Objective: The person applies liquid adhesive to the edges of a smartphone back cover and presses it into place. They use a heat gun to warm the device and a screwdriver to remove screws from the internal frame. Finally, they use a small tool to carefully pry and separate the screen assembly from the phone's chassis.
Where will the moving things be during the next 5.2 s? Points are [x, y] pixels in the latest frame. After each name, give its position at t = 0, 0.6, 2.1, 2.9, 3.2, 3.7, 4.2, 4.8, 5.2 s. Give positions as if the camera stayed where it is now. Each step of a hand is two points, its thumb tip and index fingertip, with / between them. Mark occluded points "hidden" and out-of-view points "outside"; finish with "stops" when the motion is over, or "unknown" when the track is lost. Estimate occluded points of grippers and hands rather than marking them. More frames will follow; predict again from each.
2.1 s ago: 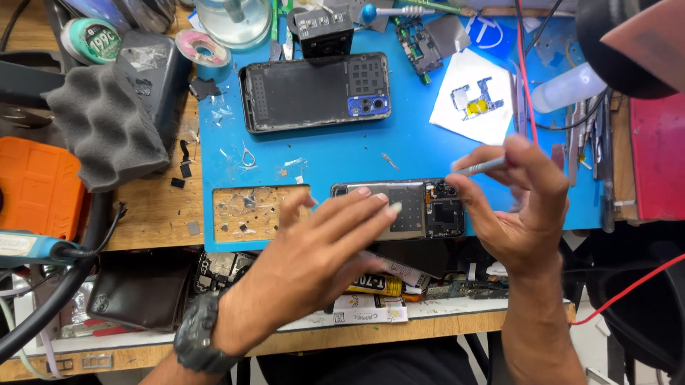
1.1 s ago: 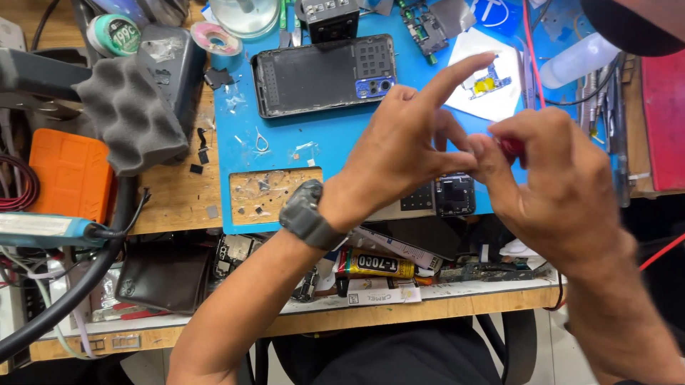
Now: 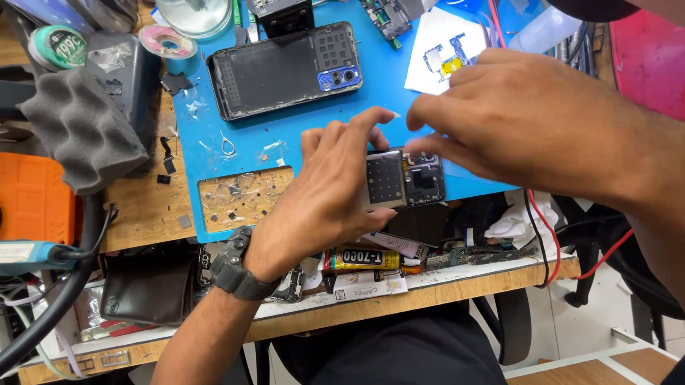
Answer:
small gray precision screwdriver: hidden hidden [426, 139] [435, 137] [448, 126] [434, 130] [453, 128] [460, 131] [447, 138]
left hand: [391, 215]/[392, 122] [390, 145]/[404, 102] [357, 114]/[349, 68] [365, 33]/[349, 26] [383, 125]/[429, 74] [406, 147]/[437, 65] [395, 141]/[431, 67] [403, 145]/[436, 89] [399, 131]/[408, 78]
right hand: [420, 150]/[436, 125] [436, 129]/[432, 132] [477, 137]/[412, 130] [449, 146]/[412, 125] [433, 156]/[440, 107] [450, 131]/[445, 129] [457, 137]/[461, 129] [461, 142]/[473, 131] [446, 157]/[454, 136]

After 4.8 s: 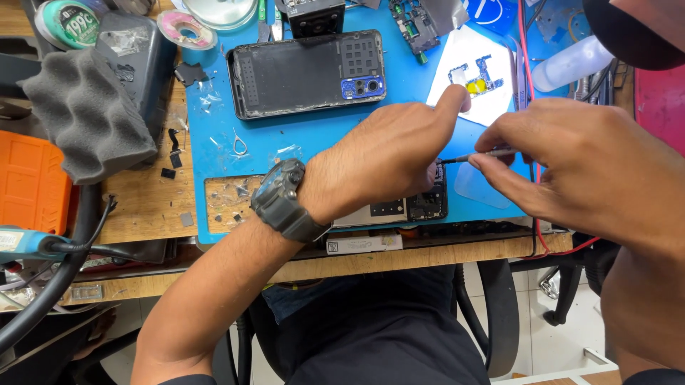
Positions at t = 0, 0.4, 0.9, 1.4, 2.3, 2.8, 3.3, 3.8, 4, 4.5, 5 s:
small gray precision screwdriver: [479, 156] [466, 162] [460, 160] [465, 159] [461, 154] [474, 193] [471, 193] [467, 193] [463, 193] [454, 192] [466, 182]
left hand: [418, 162]/[460, 111] [419, 150]/[437, 99] [358, 133]/[361, 93] [348, 135]/[366, 99] [419, 158]/[437, 117] [352, 145]/[365, 109] [430, 234]/[461, 161] [429, 231]/[460, 159] [427, 225]/[454, 152] [425, 223]/[439, 137] [423, 183]/[441, 122]
right hand: [479, 167]/[493, 157] [464, 180]/[474, 161] [461, 165]/[464, 136] [479, 163]/[438, 145] [467, 164]/[473, 156] [482, 203]/[483, 197] [475, 206]/[479, 199] [472, 206]/[478, 200] [494, 209]/[437, 186] [485, 204]/[441, 181] [475, 194]/[481, 186]

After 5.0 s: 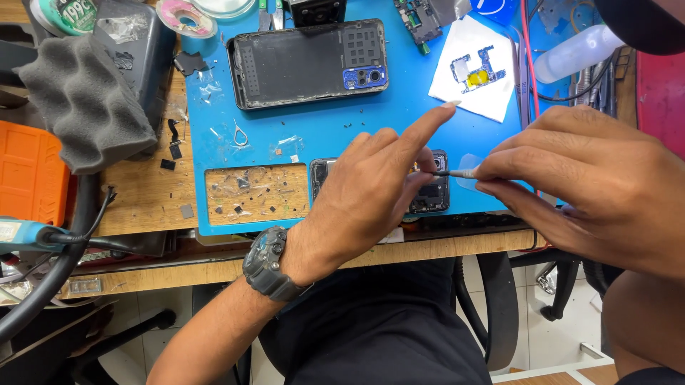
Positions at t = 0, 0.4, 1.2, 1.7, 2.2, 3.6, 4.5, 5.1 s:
small gray precision screwdriver: [469, 173] [481, 167] [475, 166] [469, 166] [482, 160] [479, 204] [469, 209] [472, 210]
left hand: [424, 175]/[444, 113] [360, 134]/[366, 83] [439, 222]/[463, 126] [422, 231]/[426, 93] [427, 220]/[411, 91] [399, 169]/[394, 106] [394, 218]/[373, 134] [394, 220]/[370, 134]
right hand: [477, 185]/[484, 177] [487, 174]/[492, 164] [482, 169]/[488, 164] [473, 179]/[457, 161] [470, 190]/[473, 124] [484, 219]/[489, 208] [480, 231]/[453, 197] [473, 227]/[454, 181]

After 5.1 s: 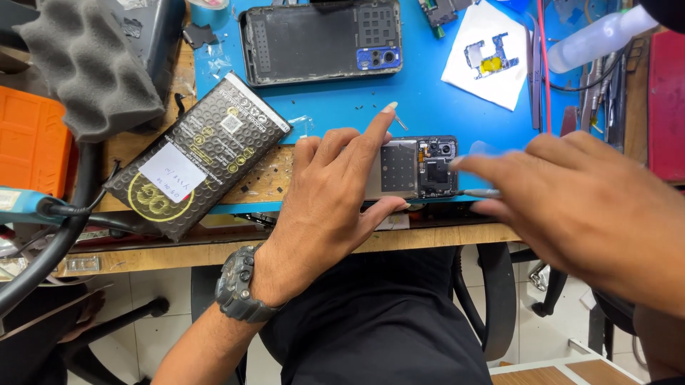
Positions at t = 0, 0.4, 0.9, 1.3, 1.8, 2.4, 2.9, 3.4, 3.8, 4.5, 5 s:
small gray precision screwdriver: [485, 194] [491, 188] [499, 179] [475, 146] [476, 191] [478, 193] [468, 202] [467, 203] [464, 203] [478, 191] [486, 192]
left hand: [403, 204]/[387, 113] [404, 201]/[388, 112] [415, 213]/[404, 106] [425, 129]/[456, 85] [381, 112]/[421, 76] [395, 208]/[405, 119] [396, 207]/[393, 116] [394, 208]/[392, 116] [395, 209]/[392, 115] [417, 205]/[448, 113] [434, 197]/[475, 132]
right hand: [484, 211]/[468, 164] [490, 216]/[457, 179] [521, 202]/[507, 181] [487, 160]/[485, 148] [483, 207]/[478, 194] [482, 212]/[482, 196] [452, 236]/[457, 180] [462, 236]/[445, 177] [461, 245]/[443, 180] [488, 213]/[485, 196] [496, 208]/[490, 193]

